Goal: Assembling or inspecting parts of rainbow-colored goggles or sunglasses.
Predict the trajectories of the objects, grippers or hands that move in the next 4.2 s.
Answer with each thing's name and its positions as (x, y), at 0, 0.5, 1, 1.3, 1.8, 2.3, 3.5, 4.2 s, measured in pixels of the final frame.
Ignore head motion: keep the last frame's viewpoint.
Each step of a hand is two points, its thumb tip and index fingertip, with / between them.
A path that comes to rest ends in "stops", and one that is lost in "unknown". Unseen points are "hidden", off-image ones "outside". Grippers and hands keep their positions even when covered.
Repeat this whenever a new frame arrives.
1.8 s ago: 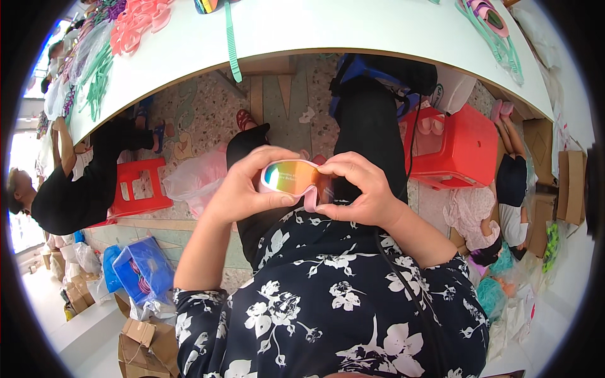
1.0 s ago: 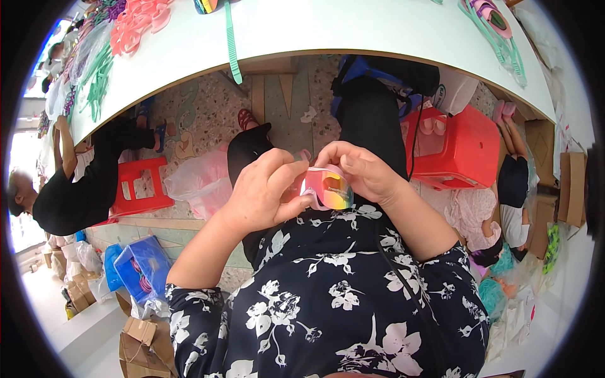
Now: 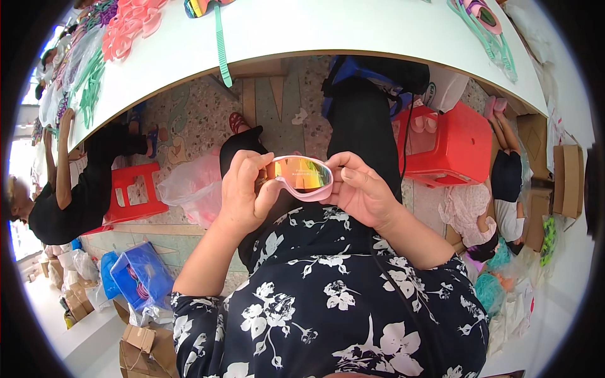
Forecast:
rainbow lens with pink gasket: (298, 176) (299, 162) (306, 150) (310, 150) (327, 164) (328, 165) (325, 185) (325, 180)
left hand: (277, 182)/(270, 157) (284, 174)/(270, 151) (300, 163)/(278, 144) (311, 162)/(288, 145) (323, 178)/(300, 157) (336, 185)/(300, 158) (320, 194)/(307, 172) (316, 176)/(307, 164)
right hand: (346, 167)/(329, 164) (338, 168)/(328, 152) (325, 190)/(335, 142) (343, 173)/(338, 157) (336, 171)/(329, 156) (325, 178)/(327, 156) (336, 210)/(327, 162) (320, 204)/(329, 160)

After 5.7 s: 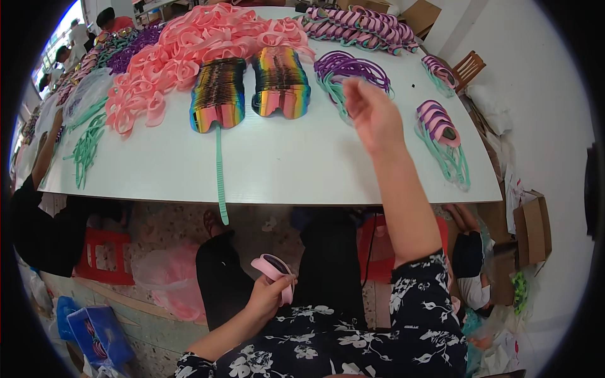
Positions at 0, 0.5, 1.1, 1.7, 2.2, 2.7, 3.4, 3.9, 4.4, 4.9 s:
rainbow lens with pink gasket: (275, 273) (266, 267) (285, 277) (293, 291) (283, 278) (325, 297) (331, 292) (332, 296) stops
purple goggle frame with green strap: hidden (355, 76) (306, 277) (302, 289) (290, 273) (327, 295) (332, 288) (333, 293) (331, 293) (329, 296)
left hand: (290, 276)/(289, 271) (280, 271)/(280, 264) (303, 286)/(304, 272) (312, 302)/(308, 285) (293, 284)/(294, 269) (326, 288)/(318, 261) (333, 287)/(331, 266) (334, 296)/(331, 272) (322, 288)/(322, 284) (318, 288)/(317, 285)
right hand: (359, 90)/(350, 88) (382, 58)/(376, 60) (334, 285)/(333, 275) (322, 292)/(319, 279) (313, 292)/(310, 289) (335, 280)/(334, 272) (345, 290)/(346, 281) (343, 292)/(341, 277) (339, 288)/(336, 275) (339, 291)/(336, 278)

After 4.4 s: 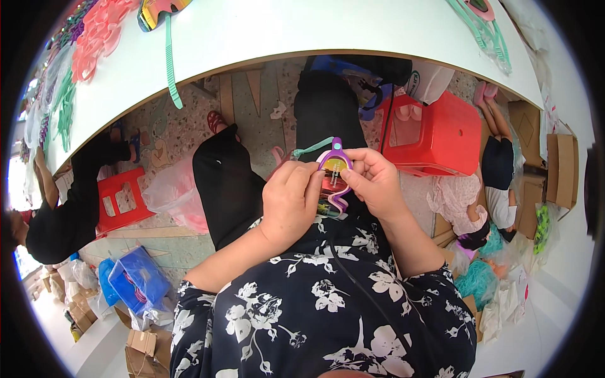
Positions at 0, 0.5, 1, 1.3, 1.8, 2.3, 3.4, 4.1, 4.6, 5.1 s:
rainbow lens with pink gasket: (331, 184) (330, 187) (338, 182) (341, 178) (332, 173) (334, 172) (326, 171) (343, 190) (341, 185) (333, 180)
purple goggle frame with green strap: (333, 180) (331, 184) (339, 179) (341, 175) (332, 167) (335, 168) (323, 171) (343, 186) (341, 181) (333, 177)
left hand: (320, 174)/(318, 167) (315, 173)/(314, 170) (330, 166)/(326, 166) (329, 158)/(327, 161) (323, 190)/(314, 182) (330, 182)/(315, 176) (307, 157)/(308, 147) (338, 174)/(332, 173) (337, 168)/(331, 169) (316, 170)/(310, 173)
right hand: (344, 173)/(340, 156) (343, 176)/(340, 159) (353, 159)/(350, 158) (352, 153)/(349, 155) (338, 183)/(351, 161) (346, 179)/(358, 146) (327, 195)/(347, 159) (349, 177)/(347, 168) (346, 173)/(341, 162) (332, 195)/(341, 159)

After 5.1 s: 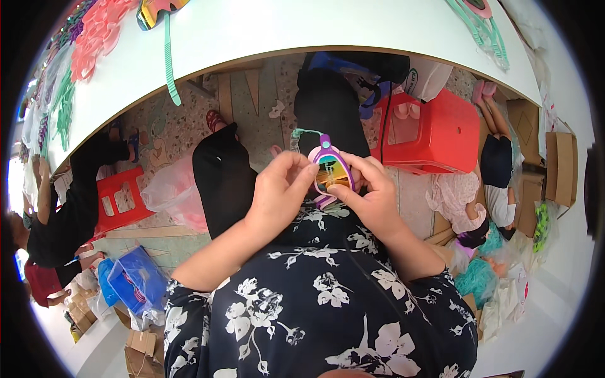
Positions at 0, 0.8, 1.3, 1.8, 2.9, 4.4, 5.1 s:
rainbow lens with pink gasket: (331, 176) (305, 185) (291, 180) (291, 194) (296, 187) (288, 197) (298, 178)
purple goggle frame with green strap: (331, 173) (303, 185) (291, 180) (290, 194) (296, 187) (288, 196) (297, 178)
left hand: (314, 166)/(309, 169) (302, 193)/(287, 175) (297, 180)/(282, 156) (296, 197)/(278, 172) (299, 205)/(287, 174) (283, 221)/(278, 178) (294, 195)/(285, 163)
right hand: (331, 191)/(339, 155) (313, 182)/(302, 150) (316, 198)/(319, 179) (312, 204)/(317, 171) (315, 202)/(310, 168) (313, 217)/(301, 178) (304, 189)/(308, 159)

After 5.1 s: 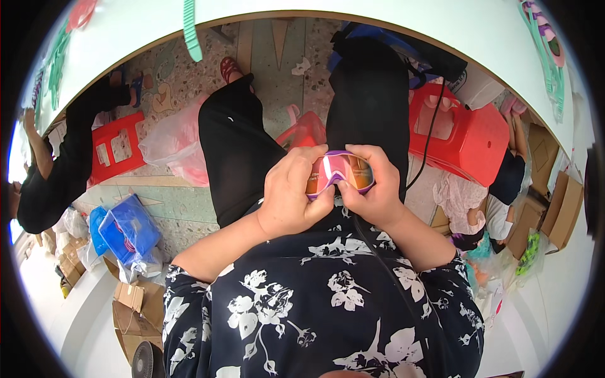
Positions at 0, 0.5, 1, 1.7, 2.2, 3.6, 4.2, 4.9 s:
rainbow lens with pink gasket: (337, 173) (345, 166) (338, 173) hidden (538, 37) hidden hidden hidden
purple goggle frame with green strap: (337, 173) (345, 165) (339, 176) (570, 91) (536, 33) hidden hidden hidden
rainbow mirrored lens: hidden hidden outside outside outside outside outside (337, 140)
left hand: (326, 186)/(324, 150) (338, 175)/(336, 143) (304, 170)/(335, 140) (331, 135)/(339, 99) (322, 136)/(325, 113) (158, 112)/(156, 114) (81, 20)/(80, 18) (214, 135)/(224, 130)
right hand: (338, 182)/(351, 149) (343, 173)/(357, 146) (328, 120)/(315, 83) unknown

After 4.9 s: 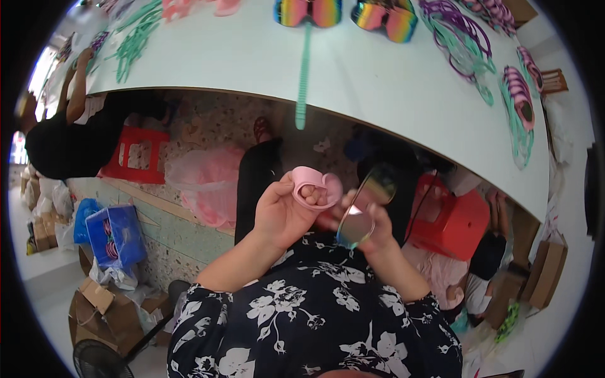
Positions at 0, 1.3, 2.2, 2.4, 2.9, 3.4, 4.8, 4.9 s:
rainbow mirrored lens: (365, 206) (351, 197) (353, 200) (353, 199) (353, 202) (348, 203) (348, 214) (347, 213)
pink silicone gasket: (315, 188) (346, 183) (350, 186) (349, 188) (350, 190) (350, 191) (350, 209) (350, 206)
left hand: (285, 181)/(295, 181) (334, 171)/(338, 176) (341, 175)/(341, 174) (338, 182)/(338, 173) (348, 209)/(348, 182) (349, 223)/(359, 182) (345, 233)/(354, 197) (344, 229)/(352, 195)
right hand: (379, 206)/(345, 202) (359, 211)/(368, 194) (359, 214)/(372, 197) (358, 214)/(371, 197) (358, 216)/(369, 198) (356, 220)/(364, 200) (369, 215)/(363, 206) (368, 215)/(363, 206)

